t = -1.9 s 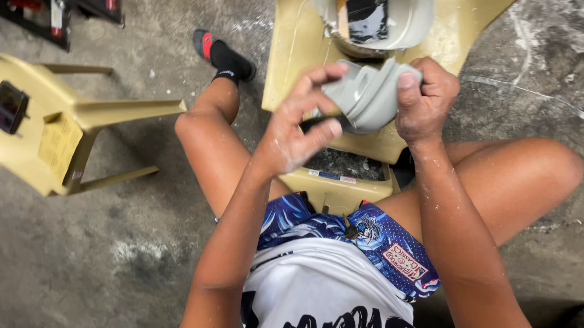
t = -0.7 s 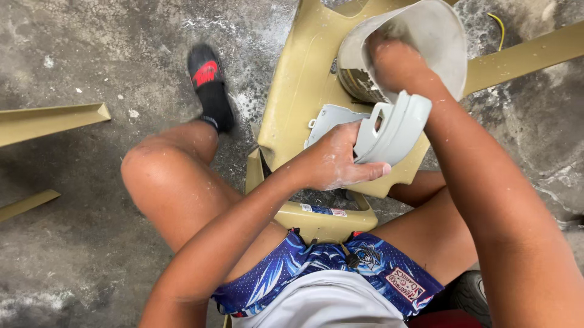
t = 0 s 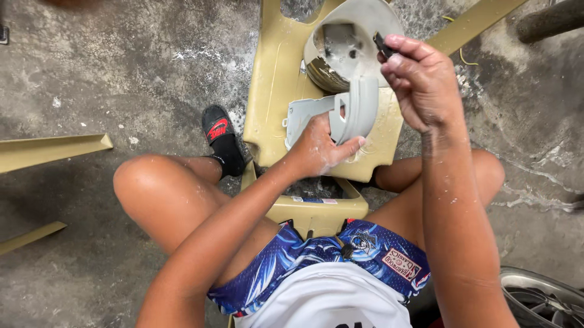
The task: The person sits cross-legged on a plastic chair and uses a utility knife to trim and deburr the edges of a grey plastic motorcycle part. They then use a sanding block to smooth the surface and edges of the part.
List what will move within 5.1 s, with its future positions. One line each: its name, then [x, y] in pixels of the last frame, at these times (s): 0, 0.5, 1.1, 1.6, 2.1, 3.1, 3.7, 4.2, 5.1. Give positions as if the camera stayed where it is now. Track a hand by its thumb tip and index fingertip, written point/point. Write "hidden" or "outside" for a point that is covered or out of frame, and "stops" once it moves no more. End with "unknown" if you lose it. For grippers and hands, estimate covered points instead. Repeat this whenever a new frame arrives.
grey plastic motorcycle cover: [339, 111] [338, 115] [333, 115] [335, 115] [341, 116] [332, 118] [333, 118] [337, 122] [324, 117]
folded black sandpaper: [384, 47] [382, 81] [378, 129] [387, 126] [392, 125] [375, 124] [369, 120] [375, 113] [380, 110]
left hand: [362, 140]/[360, 119] [370, 135]/[365, 106] [373, 135]/[365, 102] [379, 140]/[365, 94] [385, 145]/[373, 83] [385, 139]/[370, 72] [375, 139]/[369, 125] [384, 134]/[366, 133] [384, 129]/[370, 124]
right hand: [388, 55]/[387, 36] [396, 85]/[396, 80] [365, 130]/[379, 108] [376, 127]/[383, 119] [389, 125]/[396, 122] [380, 133]/[382, 127] [364, 122]/[371, 118] [380, 127]/[382, 123] [382, 118]/[384, 112]

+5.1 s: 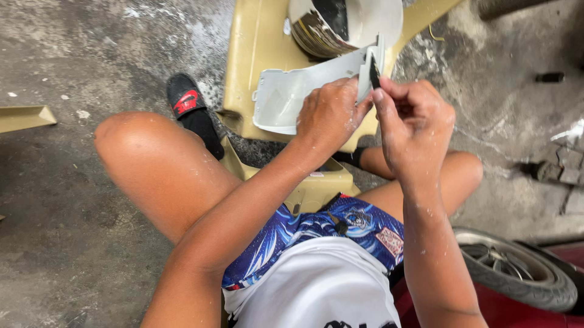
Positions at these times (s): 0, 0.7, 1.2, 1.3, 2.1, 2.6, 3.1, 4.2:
grey plastic motorcycle cover: [313, 85] [314, 93] [314, 88] [307, 81] [341, 82] [336, 81] [334, 84] [322, 93]
folded black sandpaper: [375, 76] [371, 64] [373, 61] [369, 81] [381, 112] [372, 122] [373, 119] [368, 95]
left hand: [376, 97]/[360, 93] [376, 106]/[363, 102] [375, 105]/[359, 99] [368, 91]/[357, 88] [372, 137]/[349, 122] [368, 131]/[347, 118] [362, 135]/[353, 102] [367, 124]/[354, 59]
right hand: [378, 84]/[380, 78] [379, 84]/[380, 80] [380, 89]/[382, 84] [373, 96]/[375, 93] [395, 124]/[396, 117] [365, 140]/[386, 115] [373, 122]/[381, 113] [372, 104]/[377, 100]

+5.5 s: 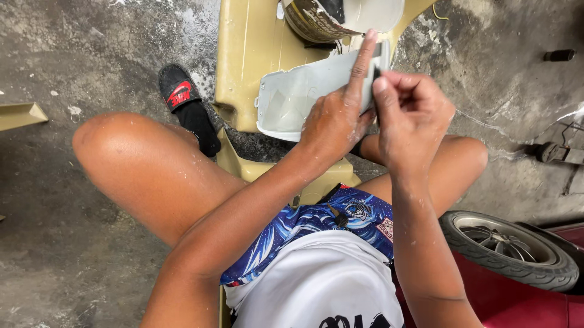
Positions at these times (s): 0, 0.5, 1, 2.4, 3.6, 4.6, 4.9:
grey plastic motorcycle cover: [316, 89] [313, 82] [311, 83] [311, 81] [330, 73] [316, 78] [312, 73]
folded black sandpaper: [377, 75] [367, 78] [372, 69] [369, 58] [368, 109] [379, 91] [379, 92]
left hand: [376, 109]/[362, 31] [372, 97]/[349, 24] [375, 104]/[365, 23] [374, 91]/[360, 15] [371, 128]/[353, 48] [369, 118]/[388, 49] [365, 110]/[381, 38]
right hand: [380, 84]/[384, 80] [370, 82]/[376, 77] [376, 72]/[380, 65] [368, 70]/[376, 69] [376, 121]/[384, 112] [377, 98]/[384, 95] [381, 108]/[396, 88]

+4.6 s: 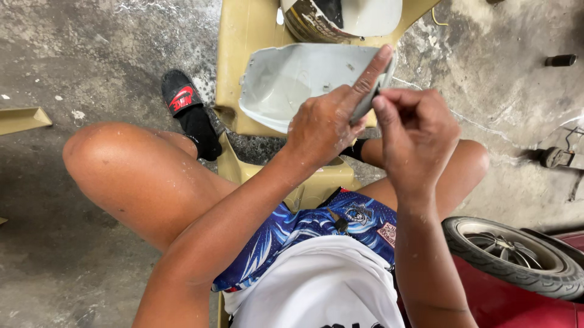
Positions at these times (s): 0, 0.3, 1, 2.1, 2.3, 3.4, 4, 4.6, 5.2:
grey plastic motorcycle cover: [315, 80] [311, 75] [302, 78] [295, 81] [297, 85] [296, 64] [333, 84] [329, 116] [321, 95]
folded black sandpaper: [378, 93] [377, 93] [373, 84] [366, 83] [367, 79] [369, 90] [371, 158] [338, 165] [335, 138]
left hand: [368, 120]/[385, 50] [364, 113]/[378, 39] [362, 104]/[369, 37] [359, 105]/[363, 31] [357, 98]/[361, 34] [354, 91]/[338, 8] [348, 156]/[302, 72] [259, 128]/[286, 121] [321, 134]/[321, 129]
right hand: [376, 100]/[383, 97] [379, 109]/[394, 90] [375, 97]/[374, 97] [372, 96]/[370, 104] [370, 86]/[368, 99] [378, 115]/[378, 118] [382, 169]/[386, 161] [351, 168]/[358, 160] [334, 142]/[343, 132]

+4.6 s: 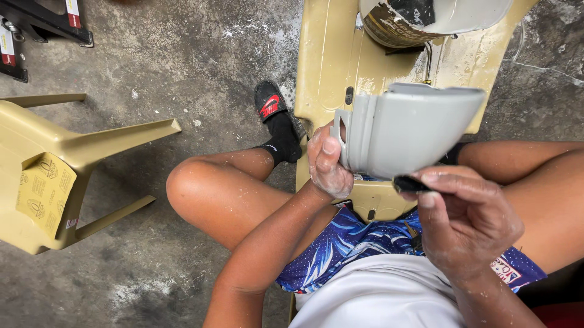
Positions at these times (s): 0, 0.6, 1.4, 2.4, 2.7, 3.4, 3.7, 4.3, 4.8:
grey plastic motorcycle cover: [406, 128] [395, 107] [397, 104] [400, 105] [400, 105] [399, 103] [399, 101] [393, 95] [396, 94]
folded black sandpaper: [411, 184] [407, 155] [439, 143] [452, 147] [463, 134] [463, 127] [465, 129] [459, 135] [463, 132]
left hand: [328, 141]/[359, 132] [391, 151]/[396, 142] [427, 147]/[413, 138] [440, 154]/[409, 144] [442, 154]/[417, 143] [445, 151]/[416, 140] [449, 149]/[419, 139] [447, 143]/[414, 135] [446, 144]/[418, 133]
right hand: [426, 188]/[436, 180] [406, 159]/[418, 149] [441, 149]/[446, 151] [452, 168]/[453, 169] [467, 154]/[464, 162] [474, 147]/[468, 155] [477, 146]/[471, 153] [476, 143]/[468, 150] [480, 141]/[473, 148]

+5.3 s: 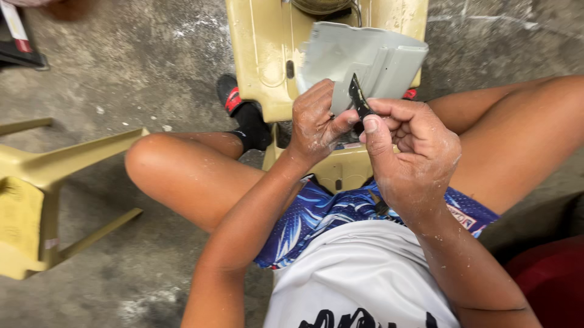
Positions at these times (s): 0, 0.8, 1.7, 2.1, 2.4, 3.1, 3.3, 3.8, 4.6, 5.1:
grey plastic motorcycle cover: [360, 64] [335, 62] [325, 60] [319, 65] [317, 73] [316, 76] [317, 82] [317, 90] [318, 88] [320, 79]
folded black sandpaper: [360, 98] [368, 103] [366, 68] [364, 60] [362, 63] [364, 68] [366, 61] [364, 61] [366, 69] [362, 74]
left hand: [361, 117]/[349, 104] [364, 111]/[347, 95] [379, 91]/[363, 83] [372, 96]/[354, 90] [374, 91]/[352, 93] [374, 104]/[350, 109] [374, 107]/[352, 107] [374, 109]/[347, 113] [375, 112]/[340, 113] [375, 116]/[348, 113]
right hand: [372, 124]/[376, 108] [372, 114]/[378, 94] [375, 80]/[375, 70] [371, 82]/[371, 70] [372, 79]/[372, 71] [371, 83]/[375, 82] [373, 82]/[380, 82] [369, 87]/[378, 87] [366, 78]/[377, 80] [377, 82]/[381, 74]

